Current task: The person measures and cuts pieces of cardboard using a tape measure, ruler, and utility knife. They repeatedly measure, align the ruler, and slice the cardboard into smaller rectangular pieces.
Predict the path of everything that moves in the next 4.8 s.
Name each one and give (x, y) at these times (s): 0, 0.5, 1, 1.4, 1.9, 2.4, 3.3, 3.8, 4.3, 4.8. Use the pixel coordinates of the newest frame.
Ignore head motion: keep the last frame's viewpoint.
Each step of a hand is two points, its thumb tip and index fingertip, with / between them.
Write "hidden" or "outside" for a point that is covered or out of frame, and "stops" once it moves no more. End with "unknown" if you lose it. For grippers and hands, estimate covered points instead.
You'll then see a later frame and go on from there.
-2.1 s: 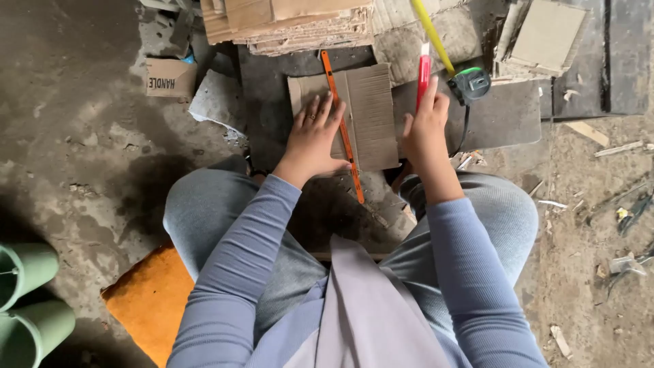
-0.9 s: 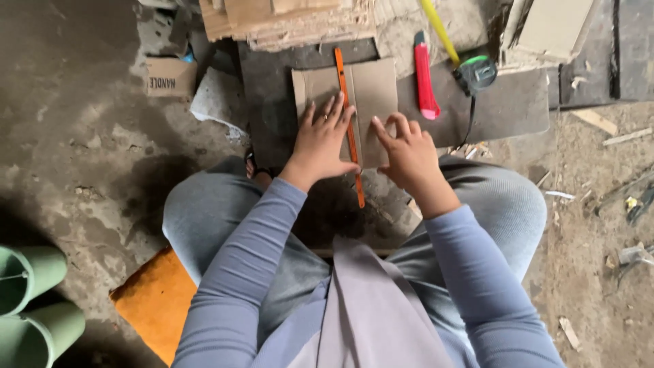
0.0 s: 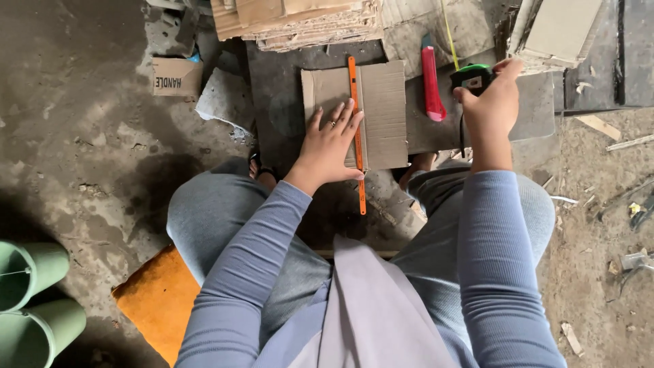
green and black tape measure: (471, 80) (506, 113) (439, 103) (429, 100) (429, 102) stops
left hand: (363, 178)/(361, 111) (364, 177)/(358, 109) (362, 173)/(363, 137) (360, 214)/(386, 154) (363, 200)/(388, 159) (371, 184)/(360, 133) (377, 189)/(363, 132) (370, 187)/(360, 133) stops
right hand: (457, 92)/(496, 73) (503, 129)/(510, 106) (445, 115)/(437, 88) (442, 112)/(429, 88) (436, 108)/(426, 93) (442, 115)/(426, 94) stops

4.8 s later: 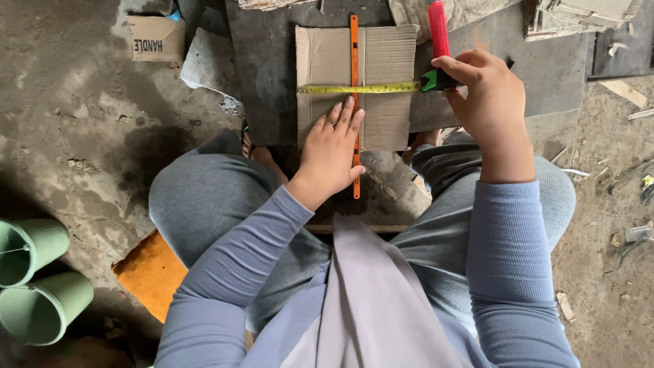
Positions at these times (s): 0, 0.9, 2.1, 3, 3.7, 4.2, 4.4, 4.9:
green and black tape measure: (437, 80) (439, 80) (436, 81) (490, 45) stops
left hand: (364, 170)/(361, 110) (347, 151)/(354, 105) (360, 154)/(353, 104) (369, 157)/(354, 103) (367, 159)/(353, 106) stops
right hand: (455, 87)/(436, 64) (455, 87)/(436, 64) (453, 90)/(434, 67) (464, 68)/(486, 40) (392, 145)/(367, 101) stops

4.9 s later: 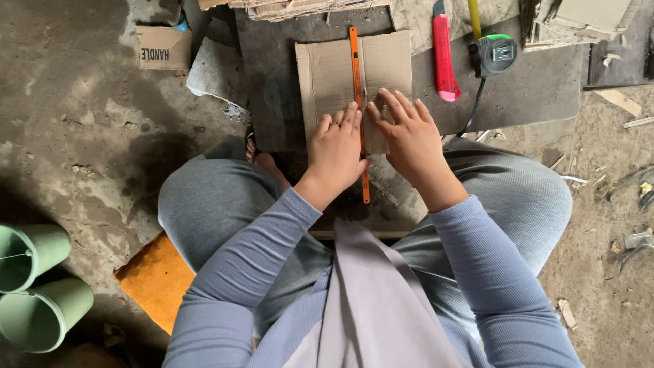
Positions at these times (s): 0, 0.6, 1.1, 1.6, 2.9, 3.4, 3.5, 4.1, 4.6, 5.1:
red utility knife: (443, 54) (443, 54) (442, 47) (391, 71) (363, 61) stops
left hand: (369, 165)/(358, 113) (371, 165)/(357, 114) (356, 144)/(357, 111) (359, 135)/(354, 122) (359, 138)/(356, 90) (366, 139)/(355, 81) (366, 139)/(355, 81) (363, 140)/(355, 83) (366, 140)/(359, 84) (358, 141)/(356, 82)
right hand: (396, 154)/(371, 110) (395, 143)/(361, 108) (429, 84)/(448, 46) (403, 102)/(398, 66) (375, 117)/(375, 70) (381, 101)/(373, 62) (380, 100)/(373, 61) (380, 103)/(374, 61) (382, 105)/(376, 66) (367, 108)/(370, 68)

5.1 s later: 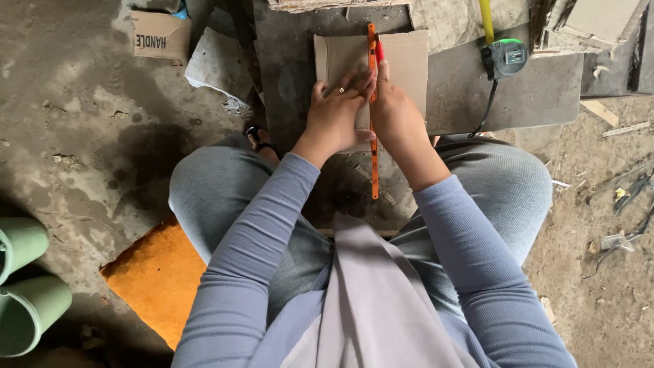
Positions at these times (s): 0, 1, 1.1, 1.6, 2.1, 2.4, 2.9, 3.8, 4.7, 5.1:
orange hacksaw blade ruler: (373, 111) (375, 114) (375, 114) (375, 114) (376, 113) (375, 114) (375, 98) stops
red utility knife: (380, 54) (385, 96) (385, 101) (385, 134) (388, 177) (443, 151) (421, 81) (375, 38) (387, 100) (396, 148)
brown cardboard sheet: (370, 92) (370, 92) (370, 92) (370, 92) (370, 92) (370, 92) (367, 76) stops
left hand: (373, 136)/(374, 77) (375, 141)/(375, 84) (375, 141)/(374, 85) (376, 137)/(378, 80) (376, 138)/(379, 81) (376, 138)/(378, 81) (378, 121)/(373, 62) stops
right hand: (382, 104)/(387, 64) (387, 141)/(387, 102) (386, 147)/(390, 107) (386, 181)/(389, 144) (392, 224)/(396, 183) (442, 174)/(459, 143) (421, 125)/(430, 80) (386, 73)/(378, 33) (400, 140)/(392, 103) (405, 192)/(403, 153)

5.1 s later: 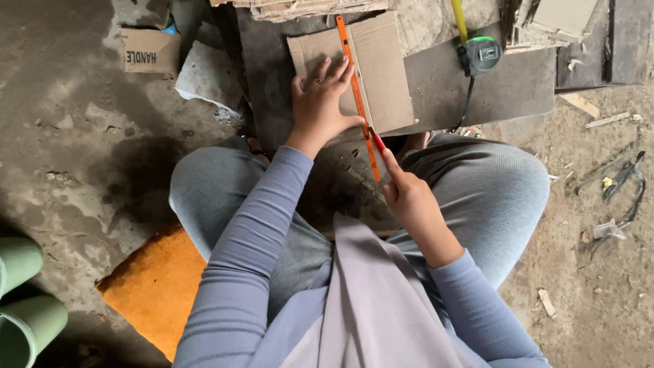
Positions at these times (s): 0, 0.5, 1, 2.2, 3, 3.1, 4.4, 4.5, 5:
red utility knife: (380, 144) (396, 146) (352, 39) (369, 111) (382, 154) (383, 167) (488, 17) (490, 23) (369, 137)
brown cardboard sheet: (352, 79) (352, 79) (352, 79) (352, 79) (352, 79) (352, 79) (325, 84) stops
rectangular cardboard strip: hidden hidden hidden hidden hidden hidden (442, 55) (446, 59) (414, 51)
left hand: (366, 122)/(352, 65) (363, 121)/(351, 64) (362, 123)/(350, 65) (361, 118)/(351, 67) (363, 121)/(351, 66) (364, 120)/(352, 66) (362, 120)/(352, 65) (364, 119)/(353, 64) (311, 106)/(296, 126)
right hand: (392, 187)/(387, 149) (422, 180)/(408, 141) (369, 75)/(353, 32) (385, 149)/(377, 114) (396, 197)/(389, 160) (400, 203)/(388, 166) (451, 60)/(474, 56) (461, 62)/(479, 60) (368, 164)/(384, 159)

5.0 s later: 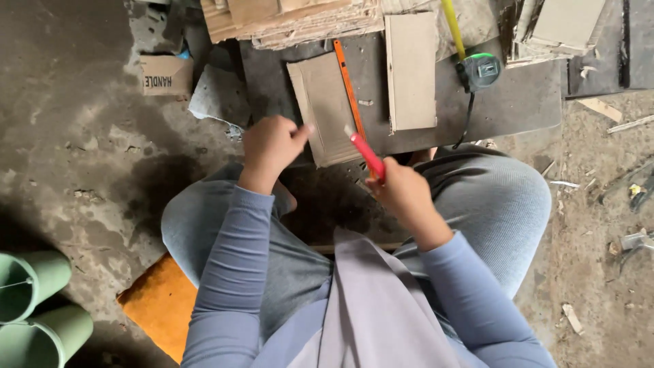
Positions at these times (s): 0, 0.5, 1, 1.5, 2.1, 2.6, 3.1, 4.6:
orange hacksaw blade ruler: (357, 116) (364, 127) (344, 142) (339, 143) (346, 140) (346, 142) (347, 141) (347, 135)
red utility knife: (369, 156) (431, 164) (390, 175) (366, 185) (364, 184) (496, 66) (490, 36) (427, 76)
green and black tape measure: (478, 72) (478, 72) (478, 72) (478, 72) (478, 72) (478, 72) (472, 67) (406, 103)
brown cardboard sheet: (325, 109) (335, 122) (326, 127) (319, 127) (343, 116) stops
left hand: (310, 130)/(296, 150) (311, 164)/(302, 172) (275, 129)/(269, 129) (304, 161)/(294, 107) (346, 144)/(320, 91) (352, 146)/(337, 99) (356, 149)/(344, 99) (361, 165)/(353, 127)
right hand: (369, 183)/(385, 178) (410, 187)/(419, 192) (386, 198)/(388, 199) (357, 207)/(361, 206) (359, 201)/(356, 204) (471, 96)/(482, 100) (475, 70)/(495, 68) (405, 117)/(413, 95)

